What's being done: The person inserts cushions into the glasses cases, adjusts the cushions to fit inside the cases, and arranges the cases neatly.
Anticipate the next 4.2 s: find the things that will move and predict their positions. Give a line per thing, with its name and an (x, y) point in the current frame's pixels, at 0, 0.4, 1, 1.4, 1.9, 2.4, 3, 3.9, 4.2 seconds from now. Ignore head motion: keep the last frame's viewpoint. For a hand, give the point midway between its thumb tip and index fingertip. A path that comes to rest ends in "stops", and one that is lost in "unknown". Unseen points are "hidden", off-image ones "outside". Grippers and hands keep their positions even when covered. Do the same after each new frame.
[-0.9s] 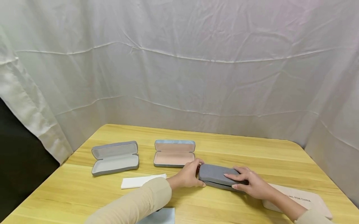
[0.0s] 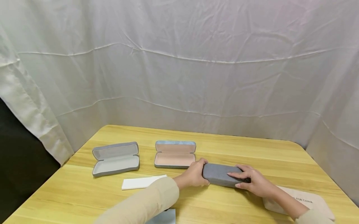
light blue folded cloth: (164, 217) (164, 217) (164, 217) (164, 217) (164, 217) (164, 217) (164, 217) (164, 217) (145, 217)
left hand: (210, 172) (214, 171) (214, 169) (209, 166) (196, 168) (178, 175) (159, 187) (142, 203) (139, 206)
right hand: (231, 179) (235, 177) (237, 176) (233, 168) (222, 170) (213, 179) (193, 192) (171, 206) (170, 206)

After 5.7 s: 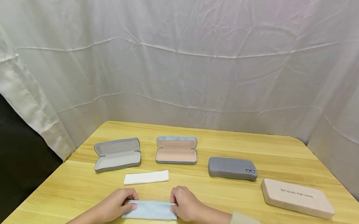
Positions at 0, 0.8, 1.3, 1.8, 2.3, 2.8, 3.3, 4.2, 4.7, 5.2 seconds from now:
light blue folded cloth: (150, 210) (155, 195) (162, 183) (168, 174) (174, 164) (177, 157) stops
left hand: (139, 205) (142, 191) (147, 182) (152, 172) (157, 161) (161, 154) (162, 151) (161, 153) stops
right hand: (172, 206) (176, 192) (183, 179) (188, 170) (193, 163) (196, 156) (196, 153) stops

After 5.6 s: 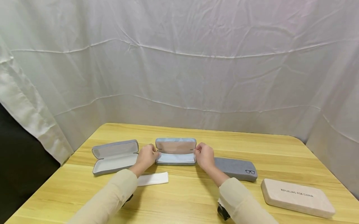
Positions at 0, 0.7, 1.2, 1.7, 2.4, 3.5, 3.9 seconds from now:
right hand: (196, 150) (195, 140) unknown

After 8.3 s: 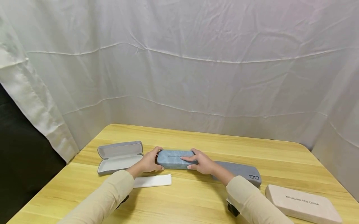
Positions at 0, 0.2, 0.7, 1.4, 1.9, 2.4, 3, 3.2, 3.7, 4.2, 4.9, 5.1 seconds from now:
white folded cloth: (151, 181) (151, 181) (151, 181) (151, 181) (150, 181) (149, 182) (149, 183) (149, 183) (149, 182) (149, 179) (139, 169) (135, 167)
left hand: (165, 158) (165, 158) (161, 154) (149, 162) (142, 173) (138, 179) (138, 184) (137, 186) (138, 184) (134, 179) (124, 171) (119, 169)
right hand: (185, 162) (185, 162) (182, 159) (166, 168) (165, 172) (167, 177) (165, 180) (167, 181) (168, 178) (167, 179) (160, 169) (156, 166)

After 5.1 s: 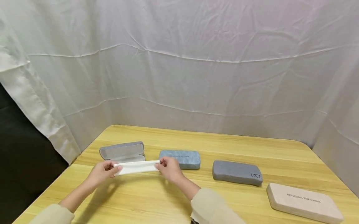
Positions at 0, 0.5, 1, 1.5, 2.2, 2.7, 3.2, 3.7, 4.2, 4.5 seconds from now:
light gray glasses case: (122, 157) (122, 157) (122, 157) (122, 157) (126, 163) (126, 166) stops
white folded cloth: (136, 167) (126, 162) (120, 163) (122, 165) (124, 168) (126, 170) stops
left hand: (121, 169) (111, 165) (106, 165) (107, 165) (109, 170) (111, 172) (110, 173) (108, 174) (107, 174) (107, 171)
right hand: (157, 166) (146, 161) (140, 162) (142, 163) (145, 164) (147, 164) (146, 166) (148, 167) stops

